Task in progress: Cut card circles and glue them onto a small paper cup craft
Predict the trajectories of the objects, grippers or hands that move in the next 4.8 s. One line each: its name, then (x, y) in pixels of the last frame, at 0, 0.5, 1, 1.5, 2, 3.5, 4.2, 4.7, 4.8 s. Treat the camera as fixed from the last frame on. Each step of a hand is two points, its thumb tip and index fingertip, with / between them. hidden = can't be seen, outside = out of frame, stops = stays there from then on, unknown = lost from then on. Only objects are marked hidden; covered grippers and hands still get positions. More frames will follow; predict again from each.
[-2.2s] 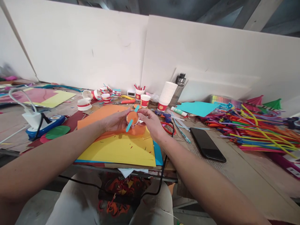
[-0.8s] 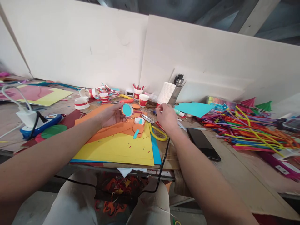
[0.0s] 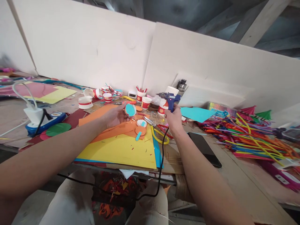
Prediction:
small paper cup with teal circle: (130, 110) (128, 105) (128, 106) (128, 106) (128, 105) (130, 109) (129, 108) (127, 105) (128, 105)
blue hot glue gun: (171, 100) (161, 103) (148, 107) (147, 108) (148, 107) (147, 109) (149, 107) (147, 109) (147, 109)
left hand: (128, 102)/(133, 108) (124, 99)/(131, 102) (125, 98)/(132, 102) (125, 97)/(132, 102) (124, 97)/(131, 101) (126, 101)/(134, 106) (125, 98)/(133, 103) (124, 97)/(129, 100) (124, 98)/(130, 101)

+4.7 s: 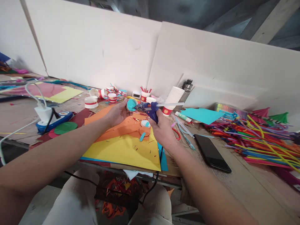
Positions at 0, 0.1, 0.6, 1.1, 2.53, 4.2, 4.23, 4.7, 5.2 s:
small paper cup with teal circle: (132, 105) (132, 106) (134, 109) (133, 106) (132, 105) (133, 107) (133, 107) (134, 107) (137, 113)
orange card circle with teal strips: (145, 131) (145, 131) (145, 131) (145, 131) (145, 131) (145, 131) (145, 131) (145, 130) (143, 118)
blue hot glue gun: (152, 109) (151, 110) (152, 110) (154, 109) (156, 108) hidden hidden (173, 122) (173, 122)
left hand: (128, 97)/(134, 101) (129, 98)/(134, 101) (131, 100)/(138, 104) (130, 98)/(136, 101) (127, 97)/(134, 101) (129, 99)/(135, 103) (129, 99)/(135, 103) (130, 100)/(136, 104) (136, 107)/(142, 111)
right hand: (149, 118)/(149, 112) (149, 119)/(148, 112) (149, 118)/(148, 113) (151, 117)/(150, 113) (150, 115)/(151, 114) (160, 116)/(162, 119) (156, 118)/(158, 123) (146, 129)/(149, 130) (146, 116)/(148, 115)

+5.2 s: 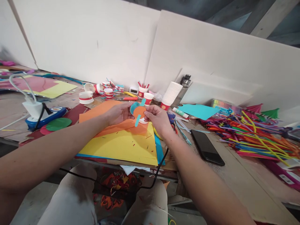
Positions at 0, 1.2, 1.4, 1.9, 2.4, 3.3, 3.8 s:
orange card circle with teal strips: (140, 113) (140, 112) (140, 113) (140, 114) (141, 120) (138, 114) (138, 115)
left hand: (134, 102)/(140, 106) (142, 111)/(145, 113) (143, 112)/(145, 113) (143, 112)/(143, 115) (145, 121)/(145, 121) (143, 115)/(141, 116) (143, 116)/(140, 117)

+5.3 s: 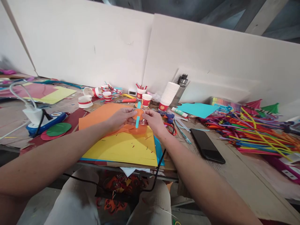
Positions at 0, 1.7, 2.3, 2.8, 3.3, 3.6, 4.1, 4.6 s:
small paper cup with teal circle: hidden hidden hidden (133, 115) (116, 100) (122, 107) (124, 109) (124, 110)
orange card circle with teal strips: (138, 115) (138, 113) (137, 115) (133, 115) (118, 99) (123, 107) (124, 108) (125, 109)
left hand: (139, 111)/(143, 114) (138, 115)/(137, 115) (141, 117)/(139, 116) (138, 115)/(135, 116) (120, 98)/(119, 99) (125, 106)/(126, 105) (128, 107)/(128, 104) (129, 103)/(129, 104)
right hand: (141, 114)/(142, 115) (142, 114)/(143, 115) (138, 115)/(141, 116) (149, 109)/(150, 113) (176, 100)/(175, 101) (170, 108)/(169, 110) (142, 110)/(141, 110) (140, 108)/(140, 106)

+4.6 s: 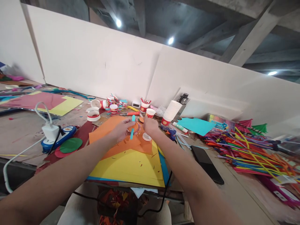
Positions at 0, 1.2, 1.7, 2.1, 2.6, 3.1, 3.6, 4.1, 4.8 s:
small paper cup with teal circle: (133, 128) (141, 132) hidden hidden hidden hidden hidden hidden hidden
orange card circle with teal strips: (133, 127) (142, 131) (143, 132) (144, 133) stops
left hand: (137, 122)/(137, 122) (143, 125)/(146, 124) (147, 126)/(147, 126) (148, 126)/(149, 126) stops
right hand: (145, 123)/(145, 120) (149, 126)/(149, 125) (150, 126)/(149, 127) (150, 127)/(149, 127) stops

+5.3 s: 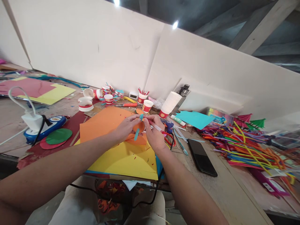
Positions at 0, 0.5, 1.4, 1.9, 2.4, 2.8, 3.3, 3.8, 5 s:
orange card circle with teal strips: (139, 127) (139, 127) (139, 127) (139, 127) (139, 127) (139, 127) (139, 128) (139, 127) (133, 119)
left hand: (145, 119)/(147, 118) (145, 119)/(147, 118) (145, 119)/(146, 119) (145, 119)/(147, 119) (145, 119)/(147, 118) (146, 119)/(148, 119) (146, 120)/(148, 118) (146, 120)/(147, 118) (135, 112)/(137, 113)

